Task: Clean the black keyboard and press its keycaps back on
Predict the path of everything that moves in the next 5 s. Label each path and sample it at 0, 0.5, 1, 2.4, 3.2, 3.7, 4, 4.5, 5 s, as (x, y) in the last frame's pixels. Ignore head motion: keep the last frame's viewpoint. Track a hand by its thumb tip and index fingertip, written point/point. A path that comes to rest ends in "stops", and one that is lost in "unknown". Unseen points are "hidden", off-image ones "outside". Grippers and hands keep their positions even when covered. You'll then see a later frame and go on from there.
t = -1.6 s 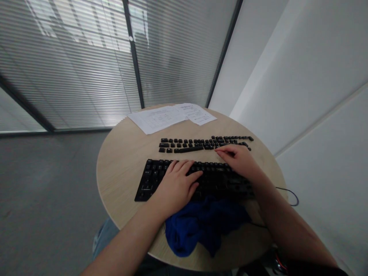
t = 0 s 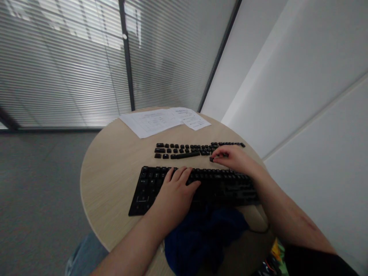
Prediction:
small black keycap: (212, 159) (206, 181) (206, 182) hidden hidden hidden hidden hidden hidden
left hand: (191, 189)/(201, 183) (188, 184)/(192, 173) (188, 185)/(193, 174) (187, 186)/(192, 175) (181, 181)/(187, 179) (181, 181)/(186, 173) (181, 181)/(185, 171) (182, 179)/(183, 172) (182, 179)/(181, 176)
right hand: (214, 159)/(212, 158) (209, 183)/(206, 183) (208, 184)/(207, 185) (215, 170)/(213, 170) (216, 143)/(213, 142) (214, 144)/(212, 143) (212, 142)/(209, 141) stops

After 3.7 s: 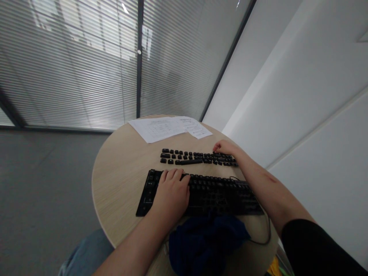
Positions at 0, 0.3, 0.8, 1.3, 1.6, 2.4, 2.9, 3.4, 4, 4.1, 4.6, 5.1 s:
small black keycap: (214, 153) (214, 151) (213, 152) (213, 149) (218, 179) (214, 188) (213, 188) (215, 186) (214, 188) (214, 188) (213, 188) hidden
left hand: (185, 185)/(190, 178) (186, 186)/(189, 176) (187, 184)/(187, 176) (186, 184)/(185, 180) (186, 184)/(186, 176) (187, 184)/(185, 175) stops
right hand: (216, 153)/(214, 152) (214, 150)/(212, 149) (215, 152)/(212, 150) (214, 150)/(211, 148) (219, 181)/(215, 178) (214, 192)/(212, 188) (214, 191)/(212, 188) (216, 188)/(214, 186) (216, 190)/(213, 189) (216, 190)/(213, 189) (214, 189)/(214, 191) (214, 191)/(216, 193)

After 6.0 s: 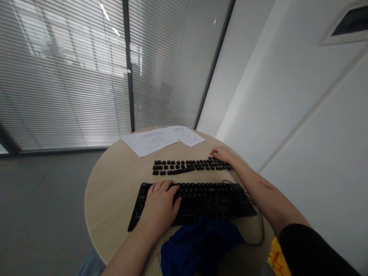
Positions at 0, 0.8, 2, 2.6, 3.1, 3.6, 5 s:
small black keycap: (210, 158) (212, 151) (210, 195) (211, 195) (210, 195) (208, 194) hidden
right hand: (214, 156)/(211, 155) (214, 154)/(212, 151) (214, 197)/(210, 195) (215, 197)/(210, 196) (213, 196)/(208, 195) (213, 196)/(205, 191) (220, 160)/(217, 160)

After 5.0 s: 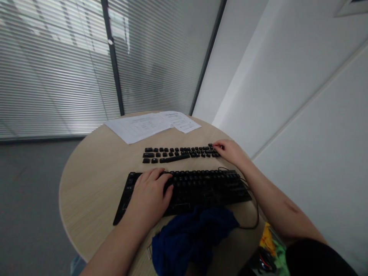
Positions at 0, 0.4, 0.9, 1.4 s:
small black keycap: (210, 145) (210, 145) (209, 144) (207, 136)
right hand: (215, 147)/(212, 147) (214, 144)/(212, 143) (212, 145)/(209, 144) (209, 137)/(207, 137)

